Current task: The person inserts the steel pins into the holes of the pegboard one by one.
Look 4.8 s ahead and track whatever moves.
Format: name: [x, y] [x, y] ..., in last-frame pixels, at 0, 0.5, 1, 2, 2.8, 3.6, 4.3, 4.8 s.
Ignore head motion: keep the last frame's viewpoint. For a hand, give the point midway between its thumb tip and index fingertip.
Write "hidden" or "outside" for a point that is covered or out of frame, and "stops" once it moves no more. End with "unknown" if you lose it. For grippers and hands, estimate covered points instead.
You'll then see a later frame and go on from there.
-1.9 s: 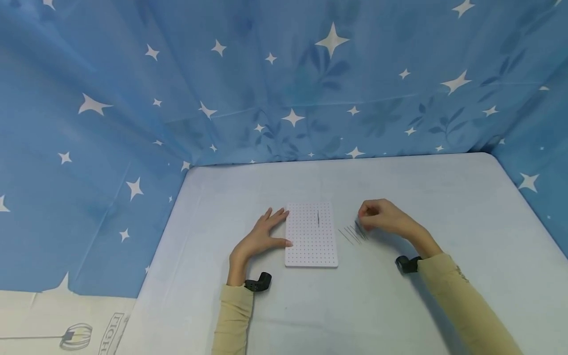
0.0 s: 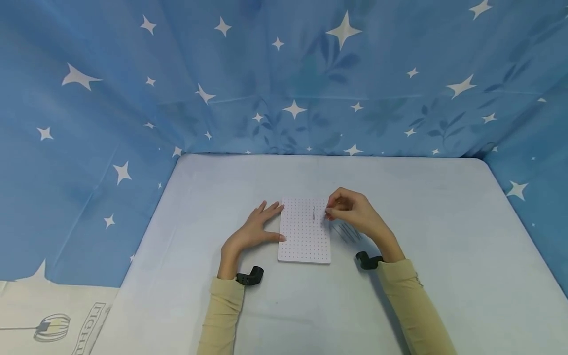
thin steel pin: [325, 216] [319, 220] [317, 221] stops
right hand: [332, 211] [327, 215] [324, 219] [322, 221] [321, 223] [329, 218] [338, 218] [350, 217]

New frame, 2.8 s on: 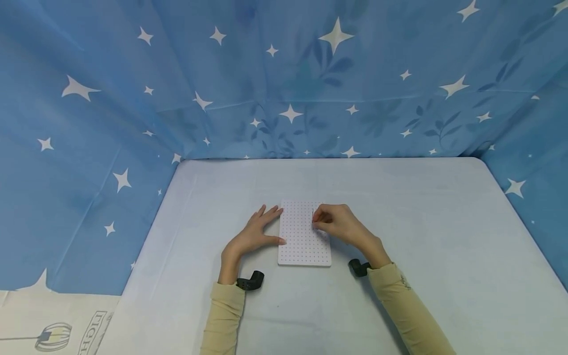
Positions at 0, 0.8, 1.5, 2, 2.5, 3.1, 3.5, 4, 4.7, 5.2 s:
right hand: [319, 226] [328, 220] [337, 220] [348, 219] [356, 220] [358, 227] [359, 228] [359, 230] [360, 228] [358, 223]

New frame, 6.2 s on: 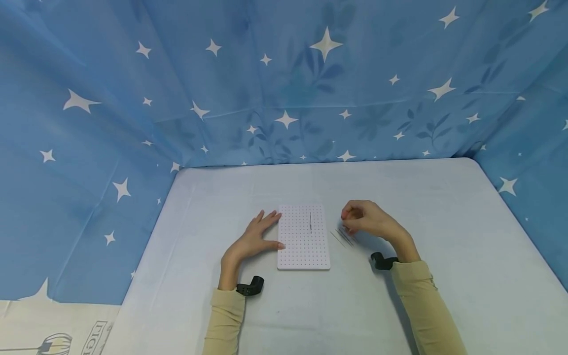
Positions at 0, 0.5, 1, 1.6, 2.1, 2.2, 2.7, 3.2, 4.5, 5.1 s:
thin steel pin: [342, 219] [334, 220] [328, 221] [319, 228] [313, 230] stops
right hand: [348, 223] [339, 224] [333, 222] [325, 226] [320, 227] [320, 228] [318, 232] [316, 233] [332, 228] [341, 228]

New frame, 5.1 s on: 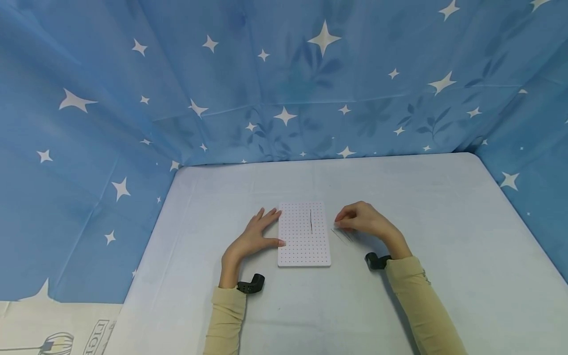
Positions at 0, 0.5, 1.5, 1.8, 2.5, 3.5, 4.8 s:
thin steel pin: hidden [346, 232] [346, 232] [346, 232] [346, 228] [344, 217] [324, 217]
right hand: [341, 225] [346, 223] [355, 226] [356, 227] [355, 229] [350, 218] [330, 215]

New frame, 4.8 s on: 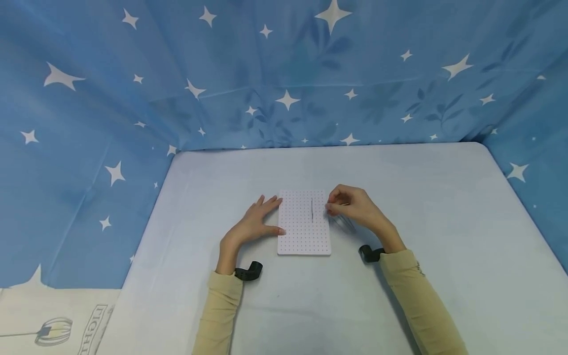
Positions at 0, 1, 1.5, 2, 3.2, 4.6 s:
thin steel pin: [327, 208] [317, 214] stops
right hand: [333, 206] [324, 213] [323, 215] [322, 217] [339, 211] [355, 222]

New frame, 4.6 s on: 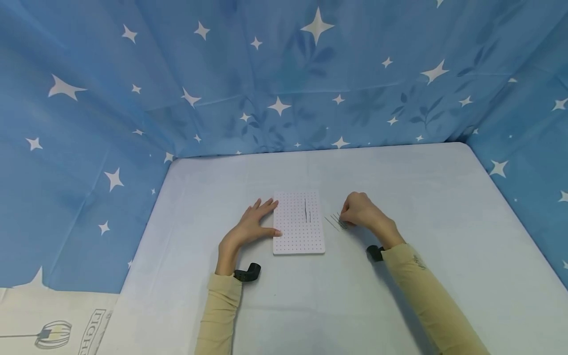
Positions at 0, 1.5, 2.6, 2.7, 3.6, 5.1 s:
thin steel pin: [339, 219] [329, 214] [317, 204] [316, 205] [309, 212] [309, 214]
right hand: [347, 220] [339, 213] [322, 205] [320, 204] [315, 210] [316, 213]

